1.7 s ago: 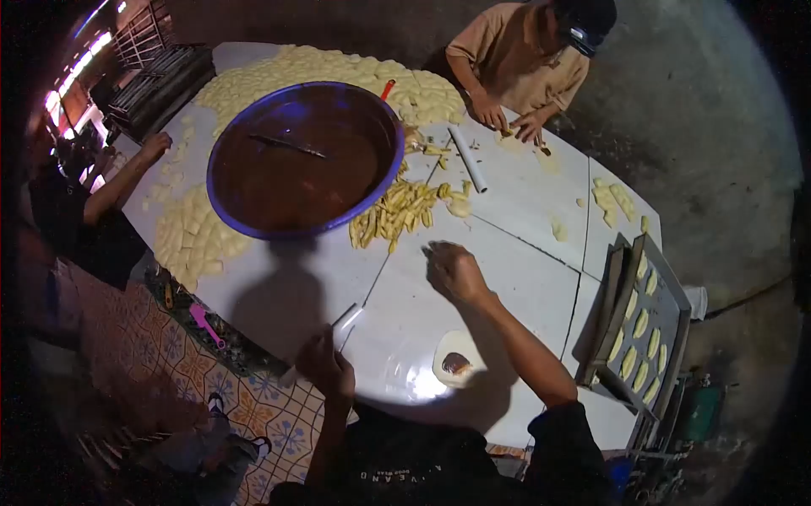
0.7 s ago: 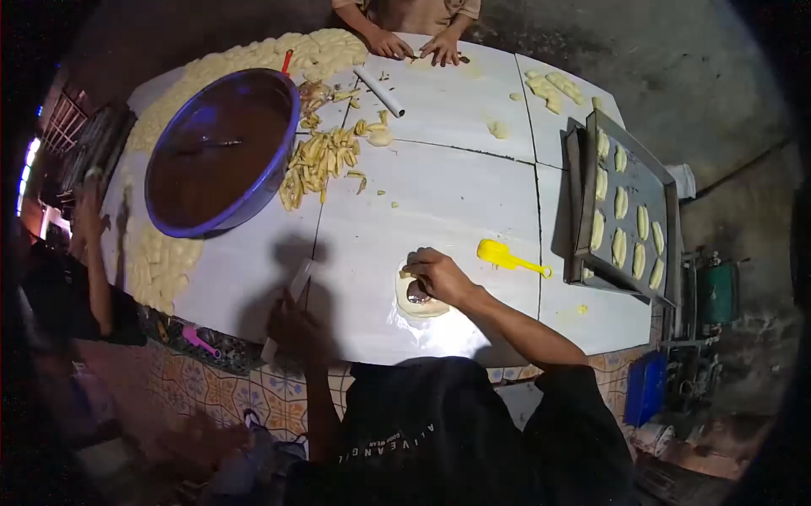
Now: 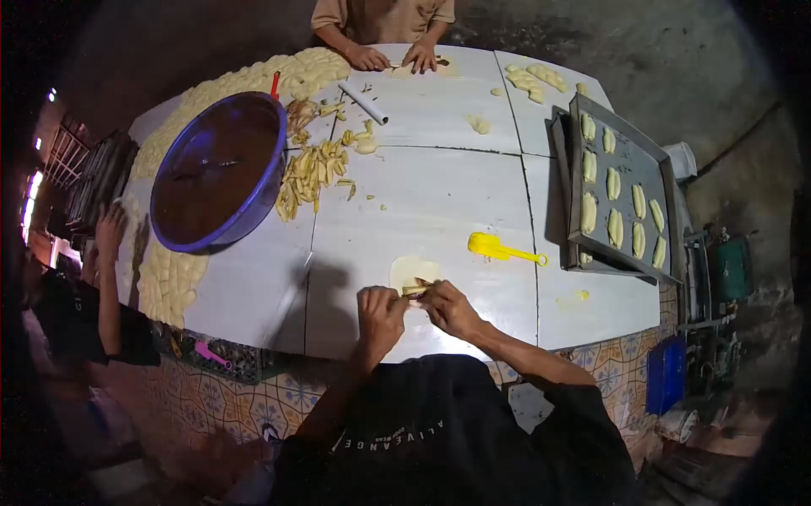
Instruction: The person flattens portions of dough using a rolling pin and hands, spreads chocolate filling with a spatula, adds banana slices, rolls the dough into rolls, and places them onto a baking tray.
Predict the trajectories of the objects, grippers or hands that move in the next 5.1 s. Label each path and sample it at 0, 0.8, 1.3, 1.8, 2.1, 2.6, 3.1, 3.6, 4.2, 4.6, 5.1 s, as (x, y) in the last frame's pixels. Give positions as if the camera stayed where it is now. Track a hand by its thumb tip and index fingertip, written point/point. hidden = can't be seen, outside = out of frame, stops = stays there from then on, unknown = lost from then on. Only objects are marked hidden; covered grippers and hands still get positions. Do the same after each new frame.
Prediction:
white rolling pin: (289, 307) (289, 307) (289, 307) (289, 307) (289, 307) (289, 307) (289, 307) (289, 307) (289, 307) (289, 307) (345, 309)
dough portion: (414, 281) (411, 273) (412, 252) (410, 329) stops
dough portion: (479, 124) (479, 124) (479, 124) (479, 124) (479, 124) (479, 124) (462, 163) (412, 286) (403, 280) (407, 285) (403, 275)
left hand: (404, 307)/(403, 299) (408, 284)/(392, 257) (406, 259)/(399, 221) (384, 337)/(384, 313) (336, 314)/(327, 300) (330, 316)/(318, 304) (345, 306)/(339, 291) (407, 282)/(402, 276) (423, 312)/(408, 269) (421, 305)/(398, 265) (322, 315)/(314, 297)
right hand: (428, 306)/(422, 299) (424, 284)/(431, 256) (421, 254)/(424, 237) (440, 319)/(429, 303) (389, 264)/(392, 234) (461, 153)/(465, 137) (454, 168)/(452, 153) (417, 277)/(411, 265) (424, 298)/(419, 272) (421, 301)/(415, 276) (424, 300)/(421, 265)

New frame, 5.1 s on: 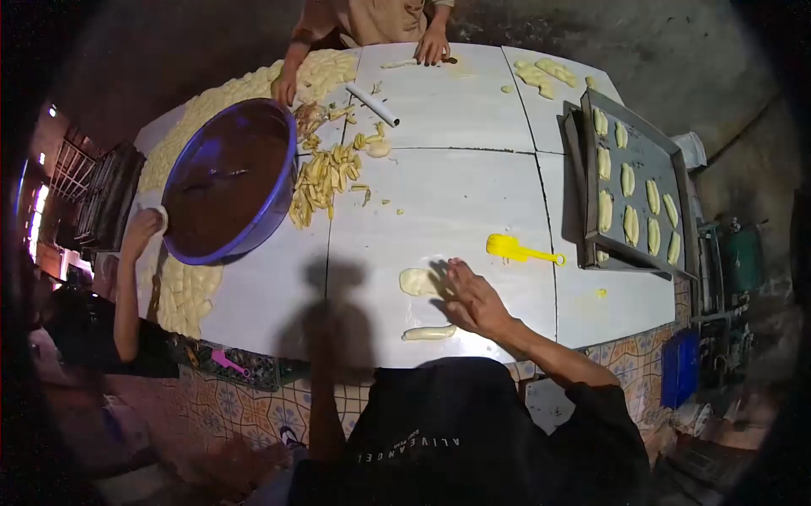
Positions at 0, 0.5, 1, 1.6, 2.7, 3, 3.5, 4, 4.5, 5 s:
white rolling pin: (364, 311) (425, 311) (428, 241) (325, 307) (310, 325) (317, 326) (310, 329) (312, 330) (313, 328) (304, 304)
yellow plastic spatula: (521, 250) (521, 250) (521, 250) (505, 245) (265, 204) (378, 247) (445, 292) (534, 253) stops
banana slice: hidden hidden hidden hidden hidden hidden hidden hidden (348, 200) (415, 264)
left hand: (341, 322)/(333, 304) (400, 315)/(397, 292) (397, 187)/(377, 162) (333, 319)/(322, 288) (313, 327)/(300, 310) (323, 334)/(309, 313) (318, 331)/(304, 309) (322, 332)/(306, 312) (323, 334)/(304, 312) (320, 297)/(307, 277)
right hand: (445, 306)/(442, 272) (453, 308)/(451, 291) (465, 220)/(468, 205) (510, 256)/(512, 242) (259, 192)/(254, 200) (384, 234)/(357, 241) (457, 314)/(444, 294) (436, 238)/(432, 223) (353, 203)/(348, 197) (425, 274)/(414, 262)

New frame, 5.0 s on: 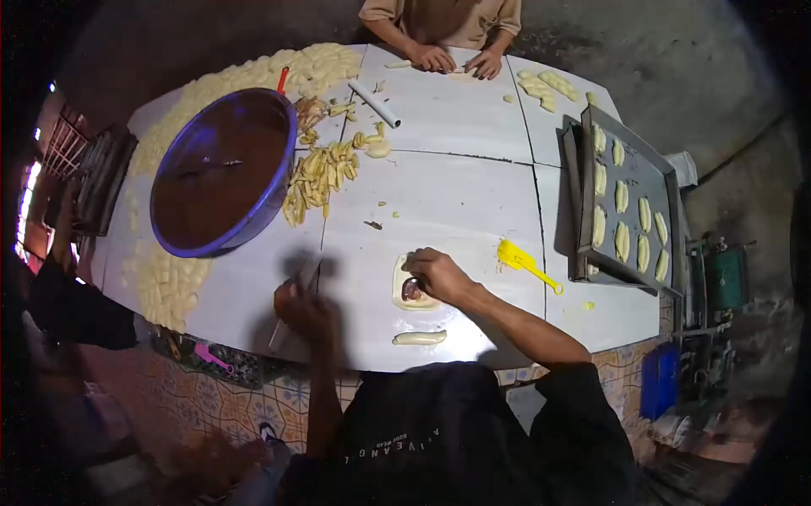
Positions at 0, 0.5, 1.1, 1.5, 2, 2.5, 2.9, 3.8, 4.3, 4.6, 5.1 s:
dough portion: (419, 338) (419, 338) (419, 338) (419, 338) (419, 338) (419, 338) (417, 332) (590, 204) (639, 162) stops
dough portion: (416, 282) (413, 283) (411, 277) (414, 274) (415, 254) (418, 326) (417, 325) (591, 203) (643, 163) stops
banana slice: (409, 268) (412, 295) hidden hidden hidden hidden hidden hidden hidden hidden hidden
left hand: (311, 297)/(299, 276) (395, 305)/(400, 293) (402, 295)/(408, 283) (405, 295)/(401, 273) (403, 239)/(388, 204) (400, 324)/(407, 303) (405, 336)/(407, 305) (384, 322)/(372, 303) (373, 324)/(359, 303) (370, 315)/(357, 293) (355, 324)/(344, 304)
right hand: (419, 279)/(408, 267) (428, 303)/(413, 294) (430, 292)/(424, 279) (431, 283)/(433, 263) (430, 230)/(433, 213) (445, 324)/(424, 307) (439, 339)/(428, 314) (614, 207)/(609, 193) (640, 168)/(649, 158) (552, 291)/(557, 276) (565, 323)/(572, 310)

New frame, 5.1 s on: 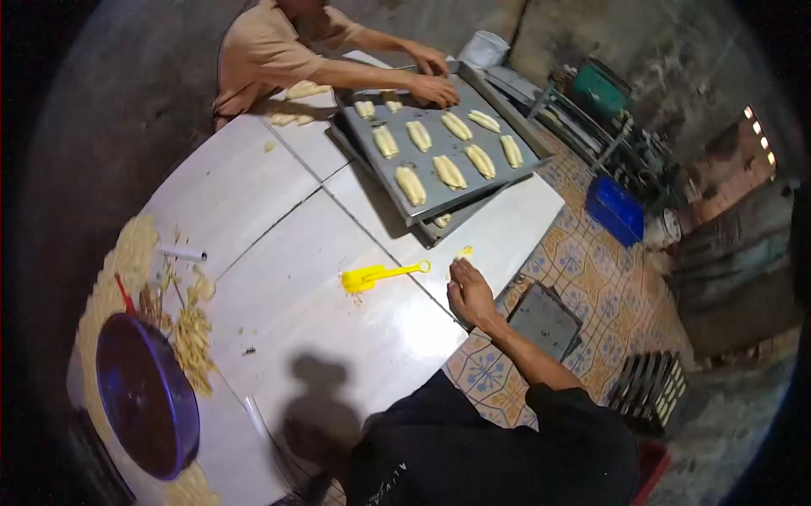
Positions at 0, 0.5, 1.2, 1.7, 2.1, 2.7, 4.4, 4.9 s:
left hand: (301, 432)/(280, 426) (306, 440)/(286, 434) (297, 445)/(284, 437) (298, 443)/(287, 437) (300, 438)/(294, 432) (302, 433)/(294, 429) (428, 358)/(420, 343) unknown
right hand: (454, 289)/(452, 272) (344, 428)/(316, 410) (351, 428)/(323, 410) (353, 428)/(326, 413) (317, 361)/(302, 336) (317, 361)/(303, 334) (526, 348)/(527, 341) unknown

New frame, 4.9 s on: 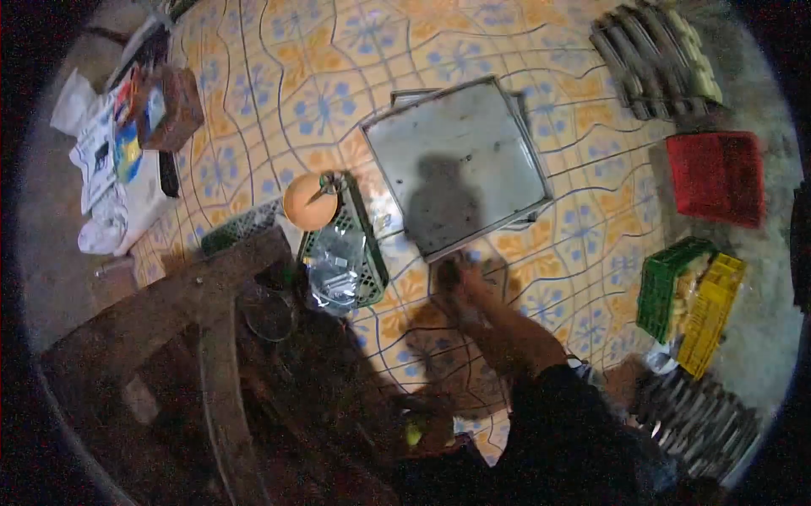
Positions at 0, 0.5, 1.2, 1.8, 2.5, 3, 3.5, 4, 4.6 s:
empty metal baking tray: (463, 188) (468, 162) (214, 433) hidden hidden hidden hidden hidden hidden

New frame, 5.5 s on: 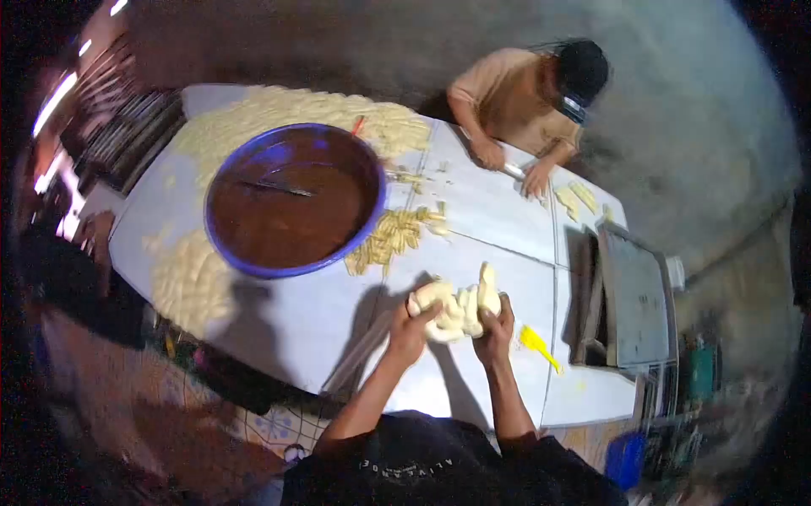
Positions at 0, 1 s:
left hand: (440, 305)/(438, 287) (473, 350)/(482, 323)
right hand: (481, 307)/(486, 297) (593, 281)/(594, 273)

